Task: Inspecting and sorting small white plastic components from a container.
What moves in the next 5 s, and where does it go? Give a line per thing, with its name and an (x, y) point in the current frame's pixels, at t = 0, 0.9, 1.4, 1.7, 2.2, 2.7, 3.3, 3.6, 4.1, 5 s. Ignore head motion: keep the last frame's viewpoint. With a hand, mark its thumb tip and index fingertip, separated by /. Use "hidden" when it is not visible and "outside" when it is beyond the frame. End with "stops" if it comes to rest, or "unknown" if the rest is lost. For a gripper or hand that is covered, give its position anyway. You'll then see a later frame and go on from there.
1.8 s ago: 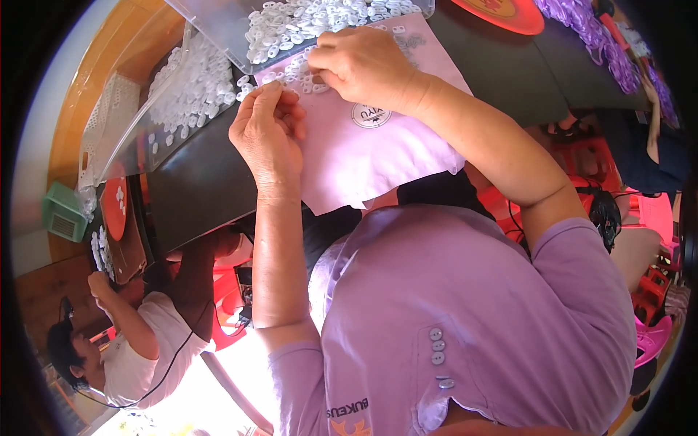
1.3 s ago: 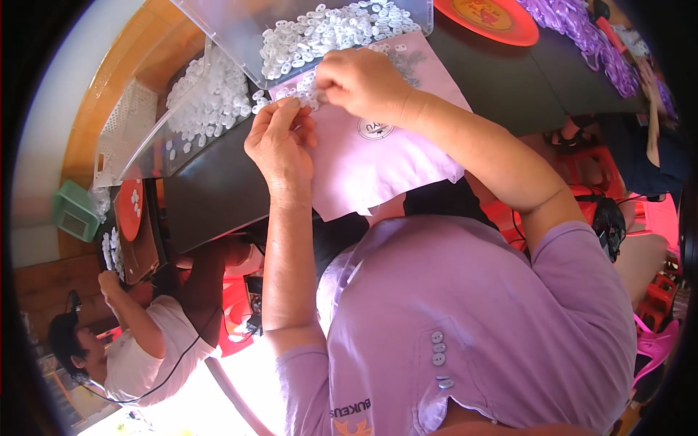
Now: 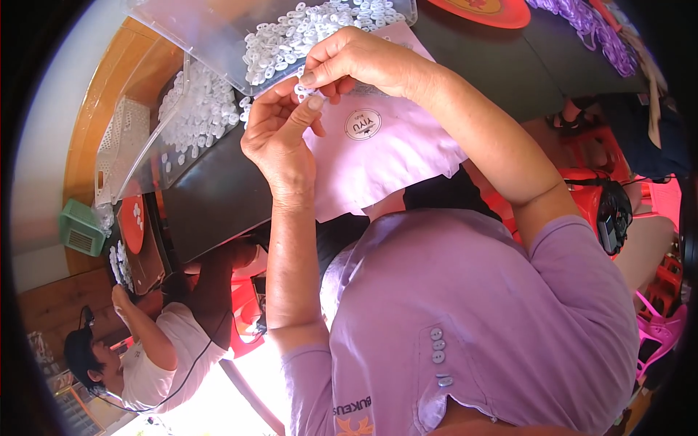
white oval plastic piece: (305, 97) (304, 105) (312, 109) (309, 109) (303, 109) (288, 90) (279, 95) (273, 98) (296, 93) (297, 111)
white oval plastic piece: (301, 88) (304, 101) (309, 106) (308, 106) (303, 106) (292, 85) (305, 101) (310, 106) (319, 117) (319, 117)
left hand: (314, 97)/(296, 81) (321, 101)/(298, 95) (334, 108)/(297, 99) (333, 107)/(300, 100) (325, 104)/(294, 96) (288, 93)/(295, 97) (280, 99)/(285, 102) (271, 101)/(276, 103) (292, 94)/(300, 97) (295, 113)/(301, 117)
right hand: (303, 83)/(315, 93) (303, 96)/(312, 112) (310, 98)/(327, 109) (308, 102)/(320, 112) (304, 101)/(315, 113) (295, 87)/(304, 90) (305, 84)/(311, 84) (323, 116)/(321, 109) (305, 83)/(302, 79) (364, 64)/(353, 64)

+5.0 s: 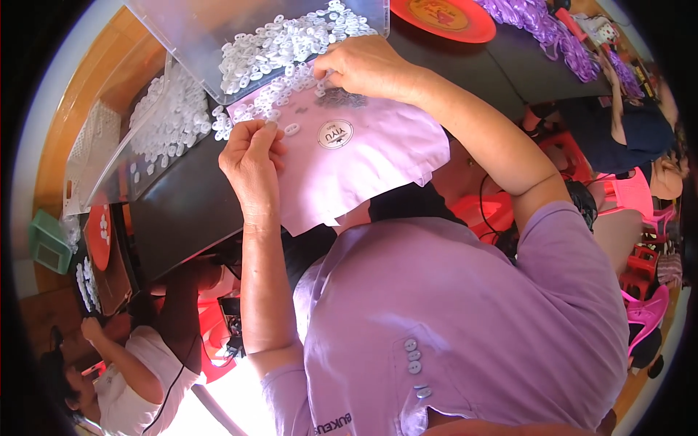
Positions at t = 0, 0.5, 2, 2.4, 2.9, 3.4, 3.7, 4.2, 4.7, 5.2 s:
white oval plastic piece: (270, 121) (262, 120) (261, 100) (266, 99) (264, 99) (266, 98) (263, 100) (245, 102) (263, 100) (271, 106)
left hand: (269, 123)/(274, 128) (261, 122)/(267, 123) (261, 104)/(264, 107) (266, 105)/(268, 107) (265, 105)/(269, 108) (266, 101)/(272, 106) (265, 102)/(272, 110) (242, 104)/(258, 109) (263, 102)/(268, 110) (267, 106)/(272, 112)
right hand: (335, 77)/(325, 78) (306, 110)/(300, 108) (277, 78)/(276, 78) (276, 84)/(275, 85) (276, 86)/(274, 87) (272, 86)/(270, 92) (268, 95)/(276, 102) (281, 77)/(293, 84) (395, 80)/(406, 73) (408, 84)/(408, 76)

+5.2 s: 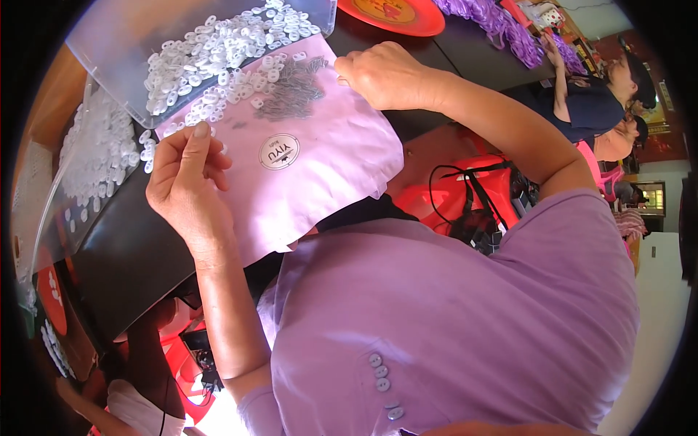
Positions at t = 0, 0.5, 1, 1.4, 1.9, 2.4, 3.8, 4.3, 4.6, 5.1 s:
white oval plastic piece: (204, 124) (217, 121) (249, 123) (231, 133) hidden hidden hidden hidden hidden hidden
white oval plastic piece: hidden hidden (248, 119) (229, 129) hidden hidden hidden hidden hidden hidden
white oval plastic piece: hidden hidden hidden hidden hidden hidden (191, 153) (204, 146) (201, 137) (207, 134)
left hand: (199, 125)/(205, 132) (215, 123)/(217, 125) (265, 132)/(245, 111) (247, 132)/(222, 133) unknown
right hand: (353, 83)/(353, 74) (341, 80)/(346, 72) (251, 114)/(268, 124) (236, 122)/(252, 135) (228, 69)/(238, 81) (214, 81)/(228, 93) (238, 112)/(234, 115) (236, 115)/(232, 114) (242, 105)/(230, 105) (238, 112)/(231, 111)

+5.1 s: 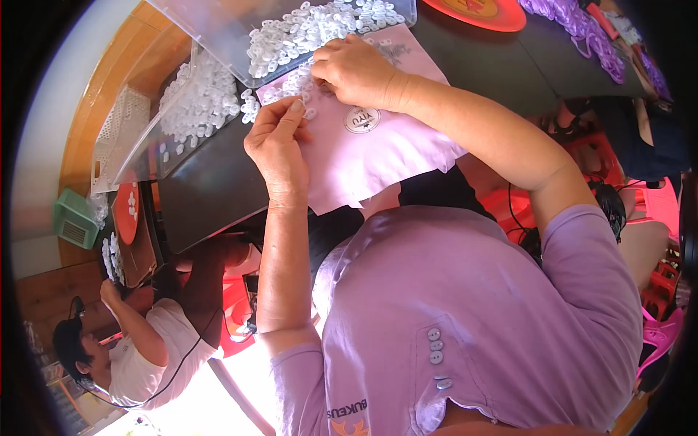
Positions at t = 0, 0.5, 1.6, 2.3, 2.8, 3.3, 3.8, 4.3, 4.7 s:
white oval plastic piece: (301, 98) (302, 96) (302, 96) (303, 98) (294, 97) (285, 97) (286, 98) (293, 105) (285, 101)
left hand: (297, 104)/(297, 100) (299, 101)/(300, 98) (301, 102)/(302, 98) (301, 102)/(302, 98) (292, 102)/(291, 97) (280, 99)/(279, 95) (282, 102)/(281, 98) stops
right hand: (331, 85)/(325, 83) (330, 88)/(330, 84) (326, 86)/(325, 84) (334, 83)/(331, 82) (322, 73)/(315, 71) (291, 90)/(292, 93) (292, 90)/(288, 91) (301, 94)/(283, 96) (299, 91)/(284, 87)

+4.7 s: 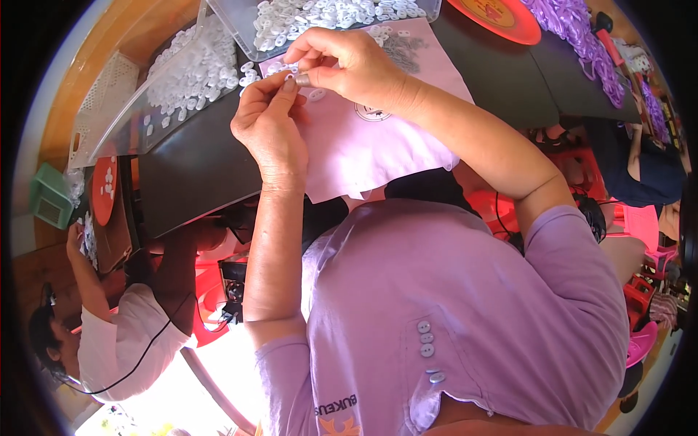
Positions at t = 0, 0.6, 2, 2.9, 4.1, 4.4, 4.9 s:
white oval plastic piece: (316, 95) (316, 95) hidden (298, 62) (309, 79) (306, 90) (305, 91)
white oval plastic piece: (291, 77) (294, 77) (282, 80) (288, 80) (312, 89) (308, 95) (307, 97)
left hand: (291, 81)/(287, 76) (290, 79)/(295, 80) (279, 84)/(282, 86) (287, 84)/(287, 85) (324, 89)/(302, 72) (325, 95)/(301, 81) (326, 97)/(296, 84)
right hand: (309, 69)/(294, 62) (309, 63)/(307, 61) (324, 91)/(321, 87) (306, 64)/(301, 61) (311, 75)/(319, 83) (311, 82)/(320, 95) (305, 86)/(322, 101)

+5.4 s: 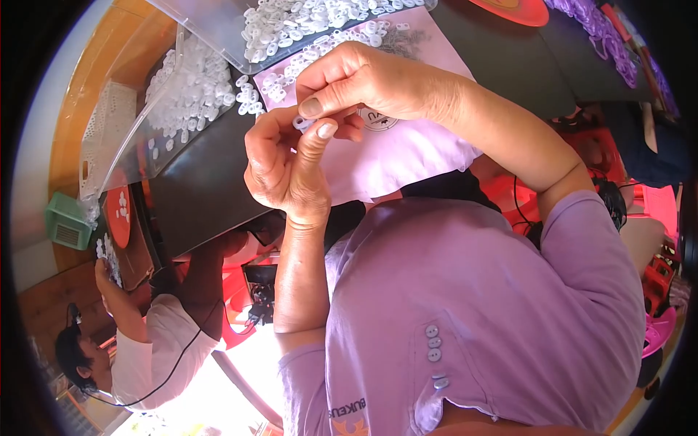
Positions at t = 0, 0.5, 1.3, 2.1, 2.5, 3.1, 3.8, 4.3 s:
white oval plastic piece: hidden hidden hidden hidden hidden (287, 52) (294, 64) (298, 71)
left hand: (325, 116)/(292, 112) (324, 119)/(287, 113) (105, 87)/(101, 94) (320, 87)/(313, 87) (316, 85)/(313, 85) (272, 53)/(281, 60) (294, 88)/(283, 92) (284, 66)/(295, 66)
right hand: (303, 114)/(316, 127) (300, 117)/(320, 129) (300, 28)/(312, 49) (313, 11)/(322, 31) (307, 11)/(312, 27) (296, 55)/(282, 49) (304, 42)/(312, 47) (300, 60)/(301, 62)

